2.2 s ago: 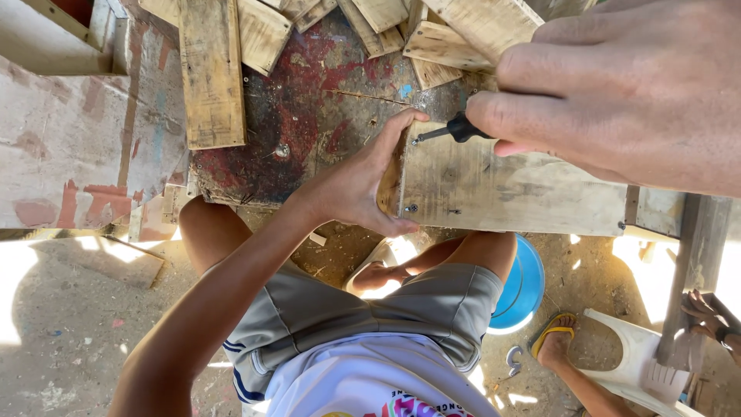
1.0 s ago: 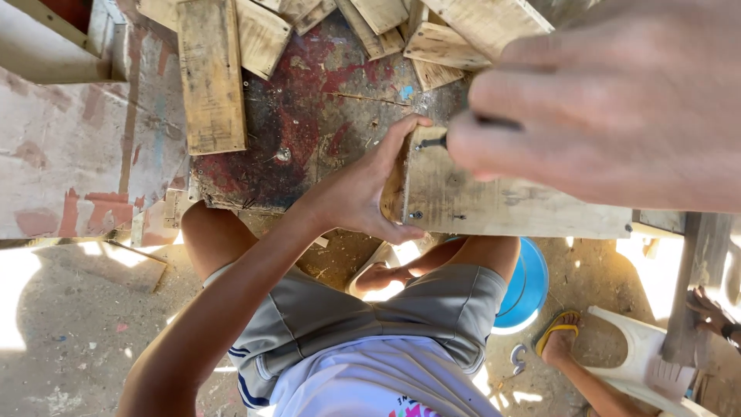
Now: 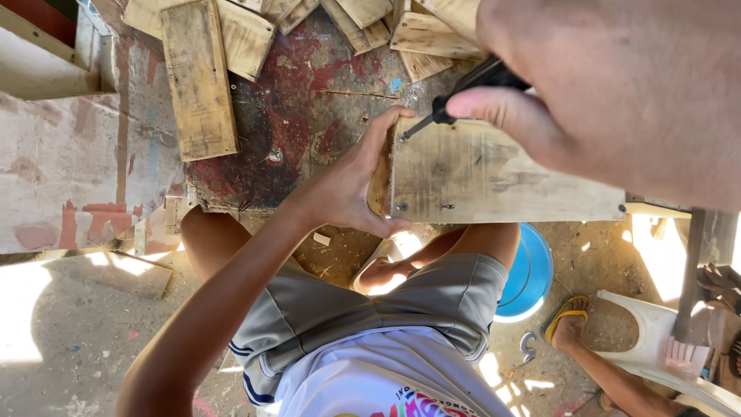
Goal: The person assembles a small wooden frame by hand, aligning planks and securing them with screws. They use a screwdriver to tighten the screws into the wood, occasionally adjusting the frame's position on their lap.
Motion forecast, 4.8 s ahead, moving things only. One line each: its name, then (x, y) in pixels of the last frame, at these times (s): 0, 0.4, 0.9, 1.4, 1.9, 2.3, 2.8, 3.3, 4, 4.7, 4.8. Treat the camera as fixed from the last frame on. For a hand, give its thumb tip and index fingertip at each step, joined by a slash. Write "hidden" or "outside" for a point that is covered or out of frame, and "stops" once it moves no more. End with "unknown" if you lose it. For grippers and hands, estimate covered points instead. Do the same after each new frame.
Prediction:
black-handled screwdriver: (449, 105) (435, 112) (445, 103) (447, 113) (423, 134) (420, 136) (426, 136) (431, 135) (426, 128) (442, 115) (433, 126)
small wooden plank frame: (504, 174) (504, 180) (508, 173) (505, 177) (500, 191) (501, 186) (502, 193) (499, 202) (507, 188) stops
right hand: (455, 117)/(525, 66) (443, 114)/(499, 83) (450, 103)/(506, 63) (470, 109)/(449, 45) (469, 126)/(468, 76) (438, 119)/(478, 96) unknown

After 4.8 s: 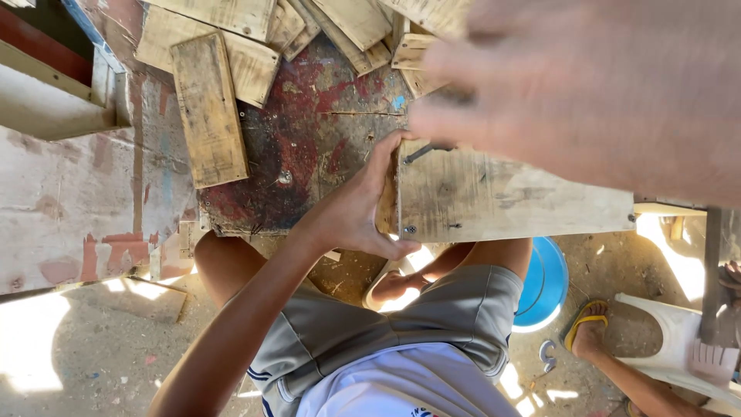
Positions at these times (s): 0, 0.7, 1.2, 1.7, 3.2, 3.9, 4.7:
black-handled screwdriver: (437, 146) (440, 137) (442, 140) (443, 128) (457, 146) (421, 150) (427, 144)
small wooden plank frame: (512, 195) (505, 200) (484, 210) (512, 197) (497, 200) (503, 201) (504, 195)
right hand: (541, 83)/(460, 111) (448, 154)/(511, 120) (447, 149)/(515, 126) (444, 144)/(494, 116) (470, 169)/(515, 112) (482, 129)/(452, 95) (430, 158)/(464, 127)

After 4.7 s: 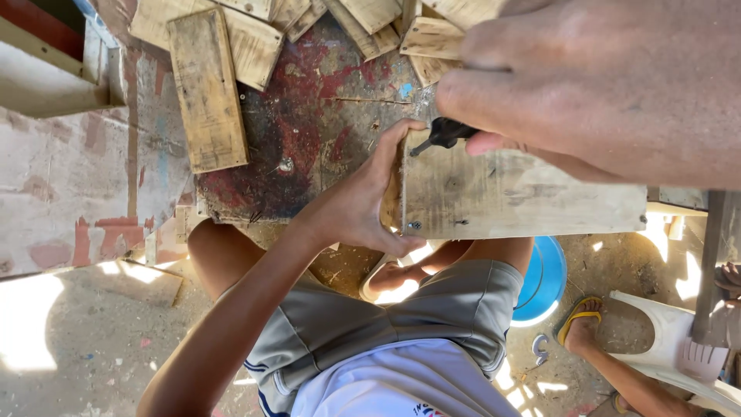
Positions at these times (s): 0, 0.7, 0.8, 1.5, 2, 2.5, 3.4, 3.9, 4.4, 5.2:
black-handled screwdriver: (447, 131) (458, 132) (467, 133) (473, 130) (459, 138) (473, 126) (462, 105) (514, 54) (549, 58) (547, 63)
small wooden plank frame: (521, 189) (526, 190) (516, 193) (521, 193) (533, 203) (532, 195) (466, 189) (515, 186) (510, 192) (511, 186)
left hand: (424, 247)/(422, 124) (430, 249)/(429, 124) (431, 248)/(423, 121) (434, 248)/(431, 124) (436, 251)/(437, 124) (440, 250)/(434, 124) (437, 248)/(435, 123) (440, 248)/(431, 124) (443, 250)/(433, 121) (448, 245)/(443, 132)
right hand: (449, 146)/(488, 114) (477, 143)/(519, 105) (474, 133)/(565, 110) (483, 128)/(554, 99) (519, 80)/(531, 97) (473, 117)/(440, 59) outside/(520, 40) (465, 12)/(534, 81) (579, 16)/(531, 81) (502, 67)/(516, 114)

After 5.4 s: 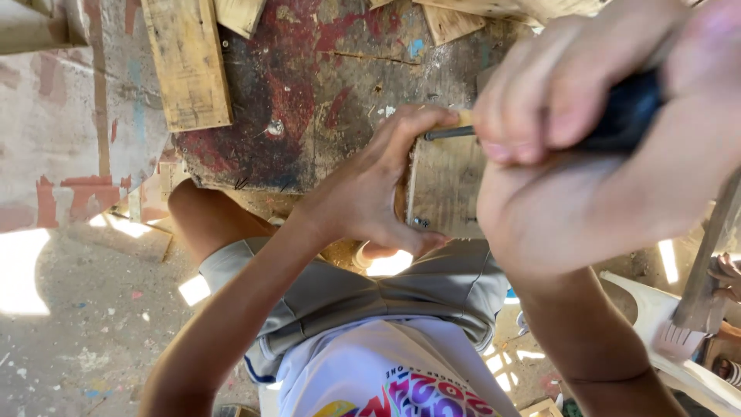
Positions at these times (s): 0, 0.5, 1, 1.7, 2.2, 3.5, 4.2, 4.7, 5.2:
black-handled screwdriver: (611, 118) (595, 109) (593, 23) (603, 84) (509, 115) (436, 148) (465, 139) (472, 132) (502, 98)
small wooden plank frame: (454, 185) (541, 196) (527, 185) (533, 196) (547, 194) (537, 230) (527, 220) (550, 199) (550, 196)
left hand: (438, 248)/(449, 120) (441, 256)/(434, 88) (436, 248)/(433, 101) (441, 251)/(437, 103) (438, 255)/(436, 112) (437, 254)/(432, 109) (434, 251)/(427, 108) (442, 253)/(436, 112) (440, 248)/(427, 103)

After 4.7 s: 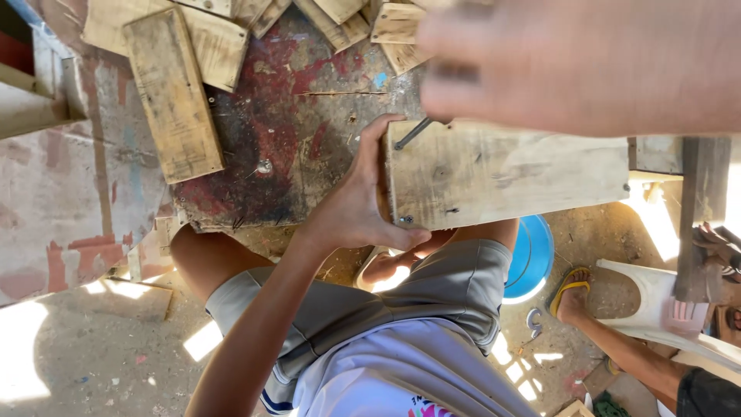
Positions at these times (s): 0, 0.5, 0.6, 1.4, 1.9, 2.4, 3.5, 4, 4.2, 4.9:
black-handled screwdriver: (428, 120) (450, 94) (446, 98) (412, 122) (399, 132) (415, 126) (422, 128) (421, 124) (443, 122) (462, 116)
small wooden plank frame: (507, 171) (507, 169) (506, 161) (499, 184) (496, 195) (497, 189) (492, 174) (495, 177) (490, 172) (489, 171)
left hand: (427, 234)/(402, 117) (425, 231)/(394, 111) (426, 231)/(394, 111) (423, 234)/(396, 111) (418, 237)/(392, 114) stops
right hand: (457, 78)/(478, 75) (461, 101)/(477, 49) (501, 77)/(475, 70) (467, 46)/(501, 80) (478, 86)/(489, 91) (475, 126)/(491, 73) (467, 88)/(467, 86) (447, 129)/(457, 79) (451, 117)/(493, 99) (468, 108)/(526, 106)

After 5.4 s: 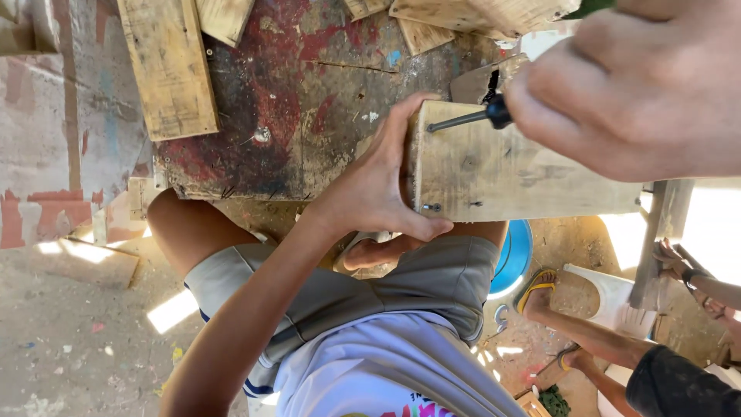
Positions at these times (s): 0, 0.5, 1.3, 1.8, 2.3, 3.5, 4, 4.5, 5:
black-handled screwdriver: (498, 112) (499, 98) (479, 106) (534, 90) (579, 5) outside (735, 232) outside (707, 226)
small wooden plank frame: (527, 168) (538, 166) (550, 169) (556, 176) (563, 174) (542, 163) (643, 177) (703, 183) (663, 172)
left hand: (443, 226)/(431, 95) (447, 226)/(438, 96) (450, 228)/(440, 97) (447, 233)/(429, 97) (455, 237)/(437, 93) (442, 217)/(425, 100) (635, 259)/(590, 115) (703, 251)/(693, 103) (625, 229)/(602, 78)
right hand: (526, 72)/(567, 77) (593, 48)/(582, 76) (533, 62)/(553, 61) (531, 60)/(588, 103) (652, 4)/outside outside (727, 198)/(730, 181) outside (724, 196)/(696, 199)

